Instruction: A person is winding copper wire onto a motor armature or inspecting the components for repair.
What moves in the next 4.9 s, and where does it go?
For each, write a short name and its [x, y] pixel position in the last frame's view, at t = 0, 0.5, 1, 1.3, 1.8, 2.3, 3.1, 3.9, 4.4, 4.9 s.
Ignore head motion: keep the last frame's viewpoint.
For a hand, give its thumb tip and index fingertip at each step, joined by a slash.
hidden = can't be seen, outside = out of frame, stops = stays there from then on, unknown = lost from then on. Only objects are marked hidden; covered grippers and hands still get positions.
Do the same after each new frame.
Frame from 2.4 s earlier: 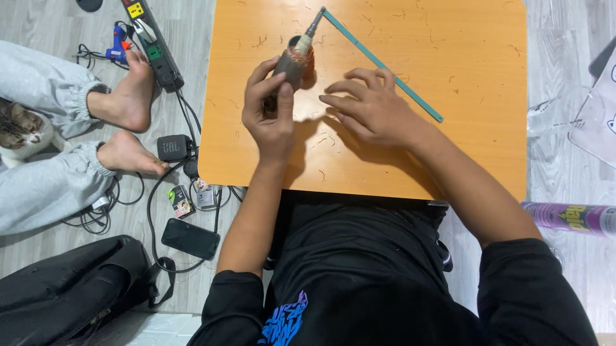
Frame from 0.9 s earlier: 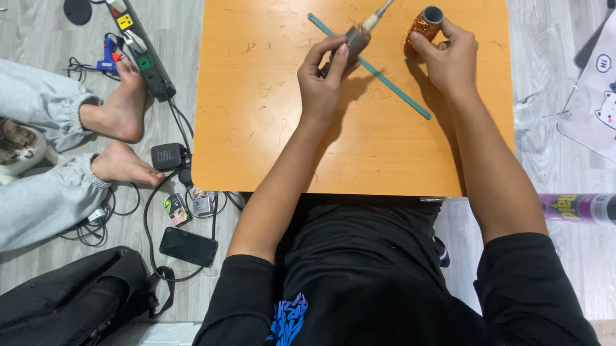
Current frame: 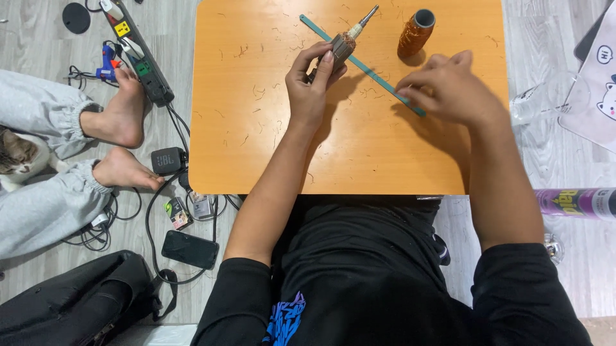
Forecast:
motor armature with metal shaft: [340, 50] [339, 49] [346, 62] [348, 68] [348, 66] [348, 66] [347, 69] [358, 91] [368, 123] [370, 117]
left hand: [331, 56]/[333, 49] [329, 57]/[332, 50] [329, 62]/[334, 52] [332, 66]/[337, 52] [330, 63]/[341, 57] [331, 62]/[339, 59] [325, 60]/[330, 72] [351, 71]/[345, 85] [370, 107]/[360, 113] [373, 98]/[371, 88]
right hand: [401, 95]/[402, 91] [364, 78]/[355, 105] [352, 93]/[353, 105] [356, 92]/[357, 99] [354, 94]/[354, 99] [356, 94]/[358, 94] [361, 92]/[350, 86] [366, 110]/[370, 113] [381, 106]/[380, 112] [377, 108]/[371, 103]

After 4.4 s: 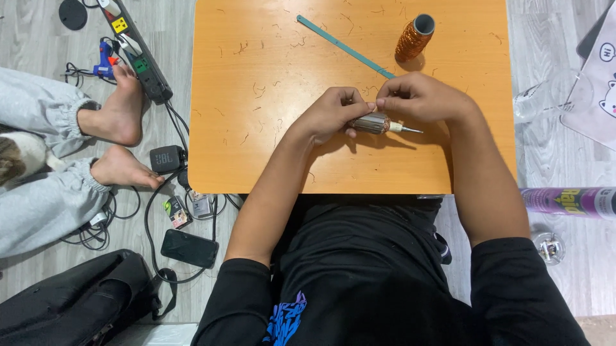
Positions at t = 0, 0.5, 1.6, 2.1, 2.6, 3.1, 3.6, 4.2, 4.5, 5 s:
motor armature with metal shaft: [371, 122] [372, 116] [349, 72] [366, 105] [371, 110] [347, 74] [360, 92] [360, 110] [363, 134] [355, 96]
spool of copper wire: [415, 39] [415, 39] [415, 39] [415, 39] [412, 58] [411, 75] stops
left hand: [372, 106]/[362, 112] [376, 97]/[374, 87] [332, 63]/[342, 65] [363, 88]/[358, 94] [375, 102]/[372, 95] [339, 65]/[341, 68] [352, 76]/[348, 80] [354, 97]/[358, 93] [357, 122]/[360, 110] [355, 97]/[363, 86]
right hand: [384, 105]/[383, 112] [380, 107]/[374, 102] [362, 102]/[365, 105] [381, 104]/[378, 105] [379, 97]/[379, 100] [367, 105]/[361, 103] [374, 100]/[372, 104] [385, 112]/[365, 101] [367, 116]/[366, 118] [370, 104]/[362, 95]

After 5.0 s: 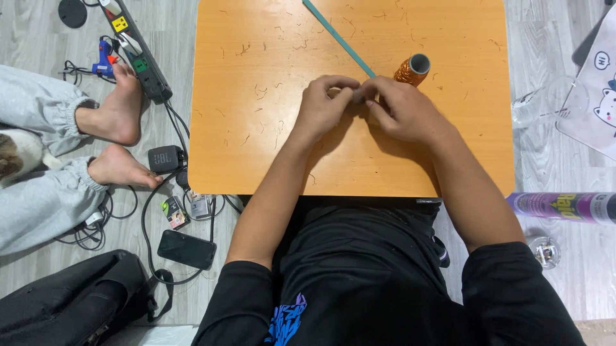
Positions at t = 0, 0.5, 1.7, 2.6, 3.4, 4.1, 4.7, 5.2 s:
motor armature with metal shaft: [356, 97] [354, 76] [357, 73] [362, 71] [360, 73] [360, 74] [351, 79] [351, 78]
spool of copper wire: [412, 72] [402, 76] [405, 74] [411, 68] [400, 67] stops
left hand: [356, 98]/[364, 87] [342, 76]/[348, 65] [343, 68]/[349, 77] [358, 88]/[356, 73] [346, 76]/[352, 72] [350, 81]/[356, 71] [335, 68]/[360, 62] [348, 76]/[365, 72]
right hand: [371, 105]/[363, 96] [368, 105]/[361, 100] [359, 91]/[361, 83] [371, 80]/[371, 83] [369, 86]/[371, 86] [371, 93]/[372, 87] [368, 92]/[371, 96] [370, 92]/[374, 98]

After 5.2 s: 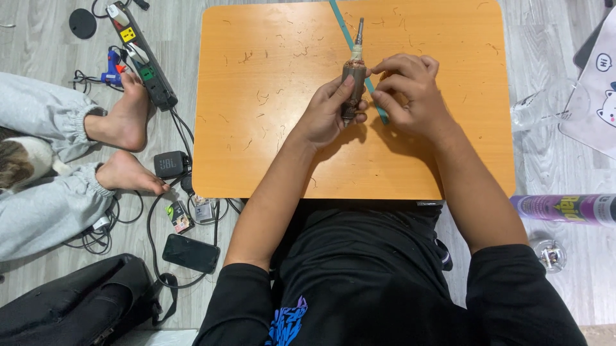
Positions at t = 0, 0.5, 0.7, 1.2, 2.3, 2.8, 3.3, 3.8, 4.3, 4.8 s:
left hand: [351, 79]/[368, 76] [349, 82]/[365, 74] [348, 80]/[367, 76] [338, 83]/[348, 62] [345, 91]/[353, 68] [344, 91]/[353, 69] [343, 93]/[353, 73] [347, 96]/[354, 72] [347, 103]/[352, 71] [348, 96]/[351, 69]

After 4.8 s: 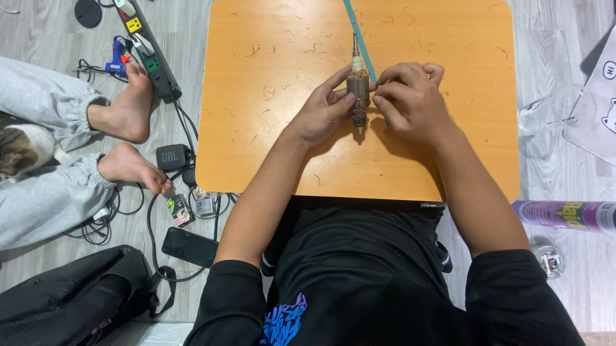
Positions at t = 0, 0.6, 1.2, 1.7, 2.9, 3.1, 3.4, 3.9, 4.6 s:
spool of copper wire: hidden hidden hidden [396, 82] [395, 81] [394, 82] [395, 83] [392, 100] [393, 99]
right hand: [375, 96]/[375, 99] [382, 97]/[398, 112] [375, 99]/[395, 111] [376, 98]/[380, 106] [373, 95]/[380, 106] [373, 96]/[379, 106] [374, 97]/[378, 105] [374, 99]/[375, 105] [374, 99]/[375, 101]

